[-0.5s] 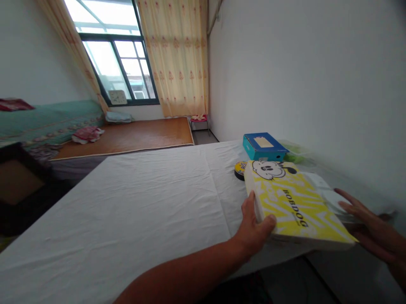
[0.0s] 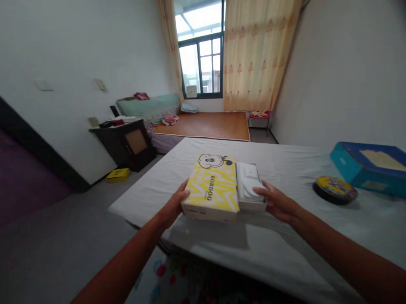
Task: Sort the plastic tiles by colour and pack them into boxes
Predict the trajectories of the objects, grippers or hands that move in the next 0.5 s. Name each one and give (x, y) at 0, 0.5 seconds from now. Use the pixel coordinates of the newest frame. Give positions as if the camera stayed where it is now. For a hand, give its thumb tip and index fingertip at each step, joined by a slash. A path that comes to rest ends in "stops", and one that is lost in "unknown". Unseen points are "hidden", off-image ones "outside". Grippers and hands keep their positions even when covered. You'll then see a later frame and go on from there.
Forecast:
yellow patterned shoebox lid: (213, 181) (157, 178)
white cardboard shoebox base: (210, 213) (153, 204)
left hand: (196, 193)/(199, 179) (137, 184)/(146, 181)

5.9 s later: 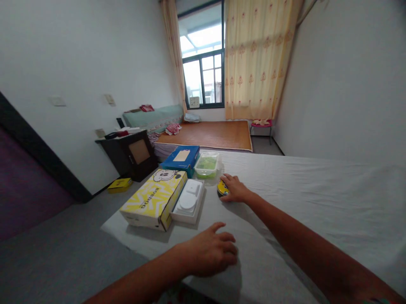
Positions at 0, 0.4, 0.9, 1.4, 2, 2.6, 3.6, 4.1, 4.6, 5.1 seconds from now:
round black tin base: (223, 193) (216, 188) stops
round yellow tin lid: (223, 187) (214, 180) stops
left hand: (230, 265)/(233, 265) (262, 270)/(266, 266) (308, 278)/(316, 280) (302, 278)/(316, 284) (304, 276)/(316, 280) (303, 277)/(316, 282) (303, 275)/(315, 279) (276, 217)/(284, 216) (235, 191)/(234, 185) (191, 223)/(193, 214)
right hand: (222, 199)/(220, 178) (240, 201)/(235, 199) (274, 233)/(261, 233) (274, 232)/(260, 231) (273, 233)/(260, 232) (272, 232)/(261, 232) (272, 231)/(261, 232) (276, 208)/(272, 215) (274, 211)/(271, 218) (216, 218)/(211, 207)

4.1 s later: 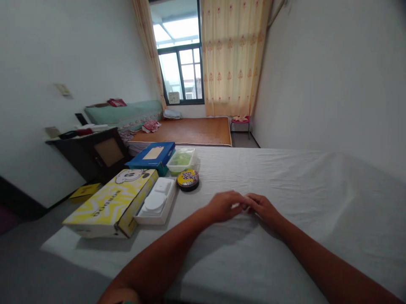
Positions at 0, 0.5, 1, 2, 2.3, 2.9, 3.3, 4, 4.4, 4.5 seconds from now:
small white box: (157, 206) (157, 206) (157, 206) (166, 193) (165, 192) (170, 185) (164, 183) (163, 167) (210, 173) (223, 178)
white moulded plastic insert: (157, 198) (157, 198) (157, 198) (210, 172) (230, 172) (229, 178) (229, 177) (228, 176) (252, 164) (260, 163)
bunch of blue plastic tiles: hidden hidden hidden (166, 186) (166, 186) (174, 180) (174, 179) (192, 199) (175, 201) (175, 201)
left hand: (243, 208)/(250, 206) (206, 187)/(205, 181) (154, 228)/(158, 217) (167, 210)/(162, 193) (169, 207)/(155, 193) (176, 197)/(162, 181) (169, 196)/(166, 172) (165, 194)/(188, 180) (209, 190)/(203, 165) (223, 195)/(215, 172)
right hand: (243, 198)/(241, 206) (242, 202)/(241, 209) (183, 218)/(179, 206) (211, 184)/(214, 170) (229, 185)/(231, 172) (229, 186)/(231, 174) (228, 186)/(230, 174) (228, 186)/(230, 174) (249, 168)/(258, 161) (257, 165)/(266, 159)

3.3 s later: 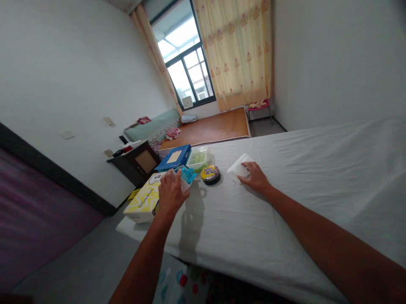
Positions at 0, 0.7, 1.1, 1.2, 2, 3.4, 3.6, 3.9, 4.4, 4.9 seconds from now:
small white box: (183, 179) (180, 166) (222, 166) (236, 169) (230, 147) stops
white moulded plastic insert: (240, 167) (240, 167) (262, 152) (270, 150) (248, 176) (231, 145) stops
round black tin base: (211, 179) (211, 179) (211, 179) (211, 179) (211, 179) (213, 174) (209, 173) (201, 175) (188, 176) (189, 169)
round yellow tin lid: (210, 172) (210, 172) hidden hidden hidden (219, 168) (219, 165) (211, 170) (226, 167) (228, 170)
bunch of blue plastic tiles: (188, 175) (204, 190) (188, 190) stops
left hand: (187, 189)/(181, 170) (182, 187)/(199, 174) (217, 181)/(207, 160) (231, 184)/(221, 164) (218, 176)/(214, 162) (200, 173)/(199, 165) (210, 179)/(204, 164) (212, 184)/(202, 165) (194, 185)/(187, 167) (193, 179)/(190, 160)
right hand: (240, 176)/(241, 165) (240, 176)/(241, 165) (258, 156)/(267, 147) (265, 152)/(275, 144) (243, 180)/(245, 172) (214, 178)/(214, 161) (211, 175)/(214, 159) (204, 179)/(206, 164) (216, 174)/(223, 163) (222, 178)/(227, 164)

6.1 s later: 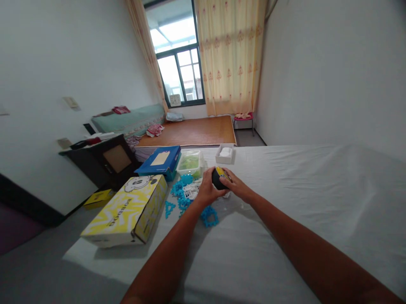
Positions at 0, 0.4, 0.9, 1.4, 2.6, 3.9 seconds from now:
clear plastic container: (190, 165) (190, 165) (190, 165) (193, 170) hidden (196, 147)
clear plastic container lid: (190, 160) (190, 160) (190, 160) (192, 159) (237, 153) (254, 145)
round black tin base: (218, 179) (235, 164) (246, 163) stops
round yellow tin lid: (222, 173) (237, 157) (244, 157) (244, 157) (244, 157) hidden
bunch of green plastic tiles: hidden hidden hidden (191, 168) hidden (197, 176)
left hand: (227, 190)/(216, 167) (218, 182)/(207, 163) (182, 173)/(179, 168) (178, 174)/(179, 170) unknown
right hand: (221, 179)/(220, 168) (232, 165)/(238, 153) (209, 161)/(208, 153) (202, 162)/(195, 157) (253, 156)/(249, 157) (270, 151)/(265, 149)

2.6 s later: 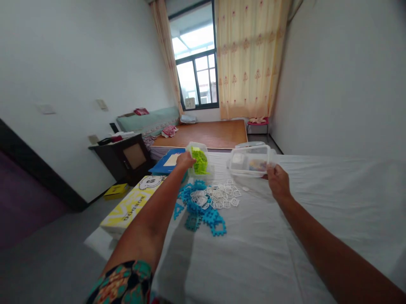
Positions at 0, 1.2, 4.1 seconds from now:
clear plastic container: hidden (207, 151) (217, 162)
clear plastic container lid: (250, 160) (268, 153) (217, 155)
right hand: (267, 165)/(263, 165) (287, 161)/(281, 158) (256, 170)/(261, 159)

